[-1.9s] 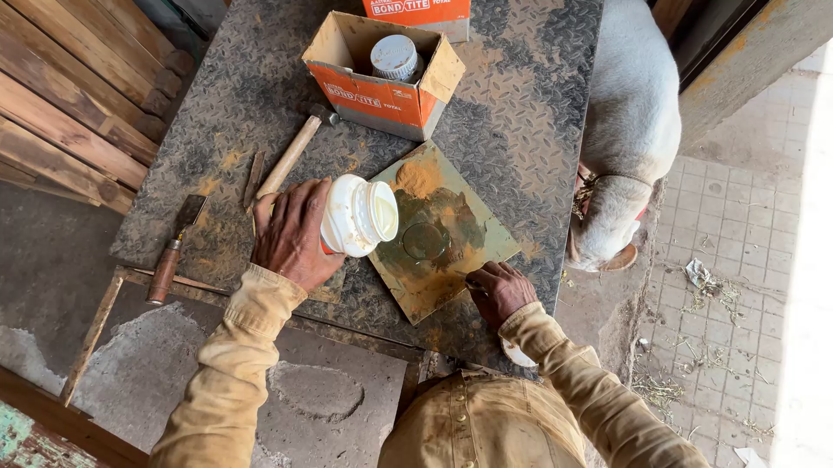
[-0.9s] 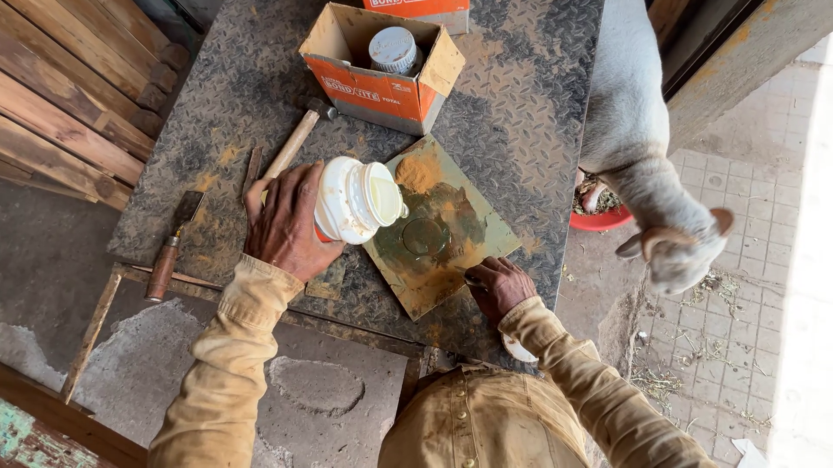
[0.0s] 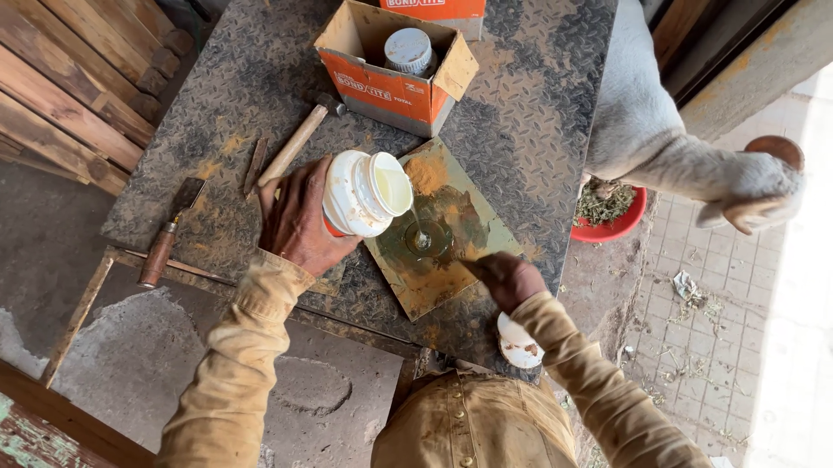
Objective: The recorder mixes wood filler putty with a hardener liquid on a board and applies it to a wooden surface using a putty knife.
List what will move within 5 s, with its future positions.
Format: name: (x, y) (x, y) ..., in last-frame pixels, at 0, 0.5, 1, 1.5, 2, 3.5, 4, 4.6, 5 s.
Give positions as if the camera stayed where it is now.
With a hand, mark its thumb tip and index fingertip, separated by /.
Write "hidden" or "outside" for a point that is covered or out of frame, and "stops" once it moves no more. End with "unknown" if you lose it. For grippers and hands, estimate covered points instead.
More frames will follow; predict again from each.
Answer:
white plastic hardener jar: (362, 195) (373, 210) (366, 210) (365, 206) (345, 215) (343, 293) (362, 307) (380, 305) (381, 305)
flat metal putty scraper: (474, 269) (439, 184) (435, 191) (429, 199) (424, 210) (494, 248) (469, 254) stops
white inner jar plug: (513, 326) (513, 326) (513, 326) (513, 326) (513, 326) (513, 326) (504, 328) (420, 287) (266, 340)
left hand: (362, 236)/(328, 157) (382, 255)/(344, 179) (379, 251)/(332, 180) (381, 243)/(327, 180) (363, 253)/(325, 197) (376, 309)/(328, 282) (344, 314)/(364, 292) (359, 316)/(386, 294) (357, 311)/(381, 286)
right hand: (472, 269)/(471, 267) (457, 188)/(453, 185) (454, 190)/(451, 186) (452, 198)/(451, 196) (452, 210)/(446, 205) (517, 247)/(527, 226) (506, 344)/(527, 305) (444, 295)/(451, 263) (318, 344)/(313, 291)

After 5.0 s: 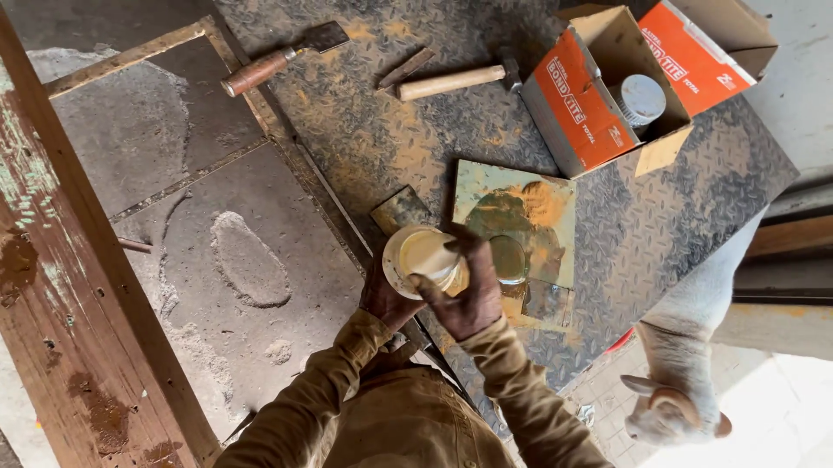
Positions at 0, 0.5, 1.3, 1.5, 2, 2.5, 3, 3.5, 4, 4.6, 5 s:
white plastic hardener jar: (414, 263) (415, 261) (393, 252) (393, 253) (413, 258) (427, 268) (429, 274) (409, 280) (403, 273) (402, 271) (402, 262)
white inner jar plug: (436, 261) (421, 240) (401, 239) (403, 242) (417, 249) hidden hidden hidden hidden hidden hidden
stained white screw lid: (513, 388) (513, 388) (513, 388) (513, 388) (497, 316) (425, 268) (415, 265) (410, 273) (409, 268) (413, 268) (414, 256)
left hand: (394, 253)/(422, 245) (405, 265)/(418, 246) (373, 244)/(407, 239) (371, 253)/(409, 248) (384, 246)/(418, 242) (414, 260)/(439, 254) (408, 268)/(442, 266) (393, 273)/(423, 256) (395, 267)/(423, 260) (403, 270)/(430, 267) (394, 261)/(417, 258)
right hand: (411, 279)/(448, 231) (398, 292)/(420, 242) (500, 290)/(519, 261) (497, 376)/(528, 336) (469, 337)/(502, 277) (423, 296)/(409, 238) (392, 285)/(423, 228) (403, 306)/(417, 240) (409, 306)/(411, 232) (400, 296)/(435, 237) (387, 278)/(451, 239)

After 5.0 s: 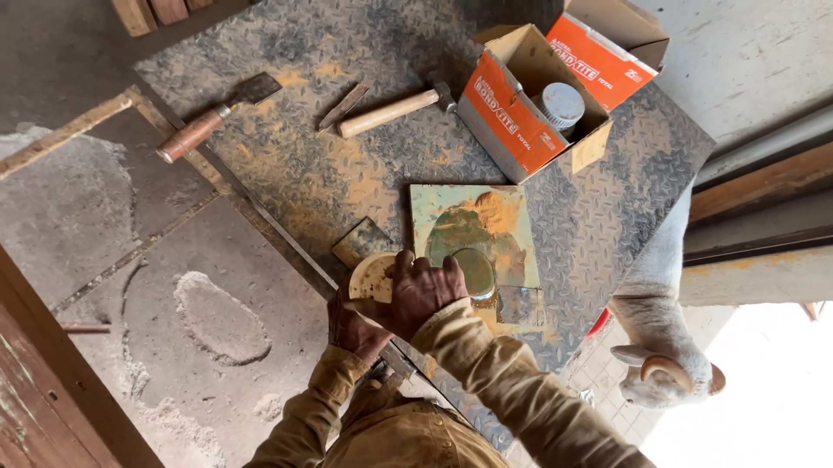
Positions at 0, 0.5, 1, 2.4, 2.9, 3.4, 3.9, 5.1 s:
white plastic hardener jar: (366, 291) (362, 293) (365, 293) (527, 18) (524, 77) stops
stained white screw lid: (377, 282) (374, 289) (377, 290) outside (525, 64) stops
square green mixing board: (475, 256) (475, 256) (475, 256) (475, 256) (475, 256) (475, 256) (452, 267) (462, 268)
left hand: (358, 291)/(380, 283) (348, 291)/(383, 281) (358, 296)/(381, 282) (545, 59)/(515, 4) (507, 84)/(452, 46) (426, 274)/(413, 262) (425, 338)/(395, 318) (448, 359)/(411, 315)
right hand: (354, 307)/(410, 258) (349, 312)/(397, 256) (359, 322)/(399, 272) unknown

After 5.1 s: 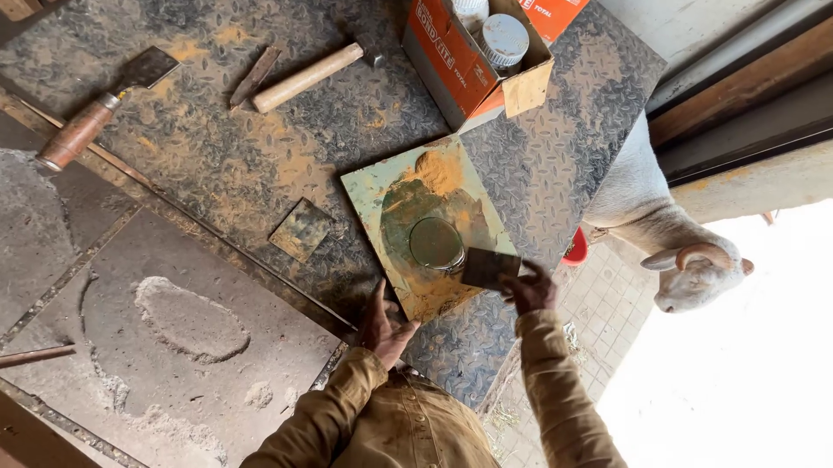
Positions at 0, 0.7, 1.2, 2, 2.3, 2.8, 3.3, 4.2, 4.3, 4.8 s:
flat metal putty scraper: (491, 269) (464, 257) (445, 250) (448, 235) (441, 233) (447, 241) (447, 236) (465, 236) (470, 222) (470, 248)
square green mixing board: (431, 226) (436, 227) (439, 231) (436, 230) (437, 227) (441, 228) (439, 226) (440, 229) (437, 230) (448, 233)
right hand: (502, 274)/(515, 265) (468, 263)/(470, 261) (443, 247)/(430, 247) (457, 234)/(426, 230) (453, 237)/(425, 234) (456, 242)/(434, 244) (454, 244)/(431, 243) (464, 235)/(450, 236) (471, 222)/(459, 222) (458, 247)/(455, 240)

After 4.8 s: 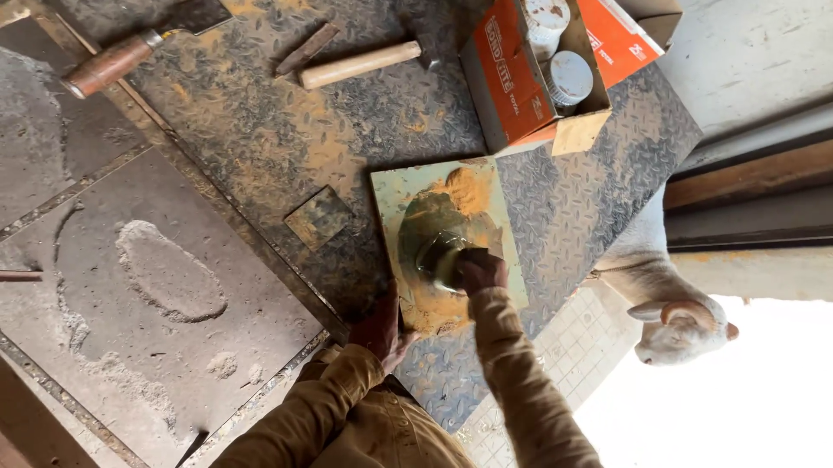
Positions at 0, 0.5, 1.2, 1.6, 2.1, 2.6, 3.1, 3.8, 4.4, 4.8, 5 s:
flat metal putty scraper: (469, 265) (447, 277) (450, 247) (439, 241) (446, 286) (473, 243) (457, 252) (483, 256) (461, 245) (480, 299) (461, 231)
right hand: (457, 261)/(454, 253) (460, 278)/(442, 271) (455, 279)/(431, 272) (450, 243)/(429, 235) (454, 294)/(427, 273) (477, 249)/(473, 255) (455, 252)/(454, 240) (498, 258)/(486, 252) (459, 250)/(454, 238) (478, 296)/(456, 285) (471, 230)/(450, 224)

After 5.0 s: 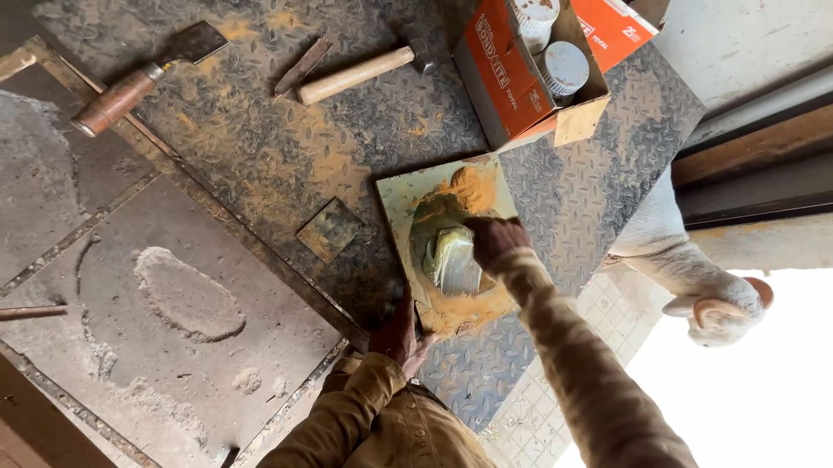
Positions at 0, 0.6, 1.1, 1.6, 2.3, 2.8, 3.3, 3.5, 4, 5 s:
flat metal putty scraper: (470, 226) (463, 258) (457, 287) (470, 237) (454, 270) (456, 278) (486, 242) (486, 263) (461, 237) (450, 274)
right hand: (480, 224)/(459, 219) (469, 282)/(444, 290) (469, 283)/(441, 278) (466, 250)/(446, 245) (460, 270)/(436, 258) (455, 272)/(430, 259) (492, 241)/(477, 236) (476, 251)/(472, 249) (466, 248)/(447, 233) (460, 275)/(434, 260)

